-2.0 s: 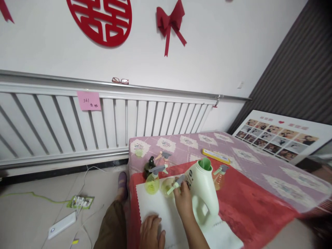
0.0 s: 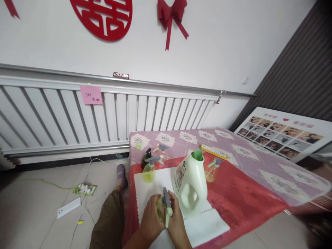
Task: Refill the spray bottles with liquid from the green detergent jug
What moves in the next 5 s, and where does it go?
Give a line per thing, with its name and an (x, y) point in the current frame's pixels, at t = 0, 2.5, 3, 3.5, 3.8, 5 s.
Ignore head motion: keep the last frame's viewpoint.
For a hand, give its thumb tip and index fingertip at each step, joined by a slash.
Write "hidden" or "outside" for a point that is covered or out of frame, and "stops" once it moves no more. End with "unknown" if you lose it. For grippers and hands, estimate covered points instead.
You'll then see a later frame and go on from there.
gray and green spray trigger head: (167, 202) (142, 193) (140, 194) (140, 194) (140, 194) hidden
yellow spray bottle with gray trigger: (149, 172) (149, 172) (149, 172) (158, 167) (162, 168) (162, 168)
right hand: (162, 206)/(165, 194) (143, 190)/(143, 185) (152, 168)/(149, 159) (165, 158)/(162, 156) (170, 158)/(167, 155) unknown

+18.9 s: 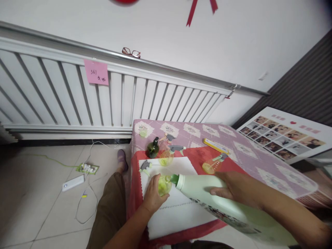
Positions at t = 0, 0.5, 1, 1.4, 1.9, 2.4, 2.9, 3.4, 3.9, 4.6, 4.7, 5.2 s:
green detergent jug: (220, 203) (220, 203) (221, 207) (221, 188) (201, 175) (200, 175) (200, 174) (200, 175) (200, 175) (204, 172) stops
gray and green spray trigger head: (145, 165) (145, 165) (145, 165) (145, 165) (145, 165) (145, 165) (146, 164) (143, 164) (150, 176) (166, 205) (167, 207) (216, 183)
left hand: (166, 195)/(160, 174) (166, 194)/(160, 174) (166, 195)/(160, 174) (165, 194)/(158, 174) (164, 195)/(159, 174) (154, 192)/(151, 173) (146, 167)/(144, 163) (145, 165)/(144, 164) unknown
right hand: (211, 187)/(217, 188) (211, 188)/(218, 187) (218, 196)/(219, 194) (228, 178)/(227, 178) (203, 182)/(204, 182) (203, 182)/(204, 182) (203, 182)/(204, 182) (203, 182)/(204, 182) (204, 187)/(205, 186) (171, 218)/(168, 210) (170, 222)/(168, 214) (205, 188)/(208, 190)

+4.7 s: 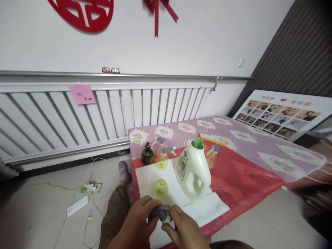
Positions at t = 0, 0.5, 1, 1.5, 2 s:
gray and green spray trigger head: (161, 212) (200, 177) (173, 160) (166, 173) (166, 176)
left hand: (154, 216)/(162, 204) (152, 197)/(146, 180) (162, 199)/(154, 178) stops
right hand: (166, 226)/(163, 219) (189, 184)/(195, 186) (168, 166)/(174, 166) (162, 177)/(167, 179) (162, 182)/(166, 181)

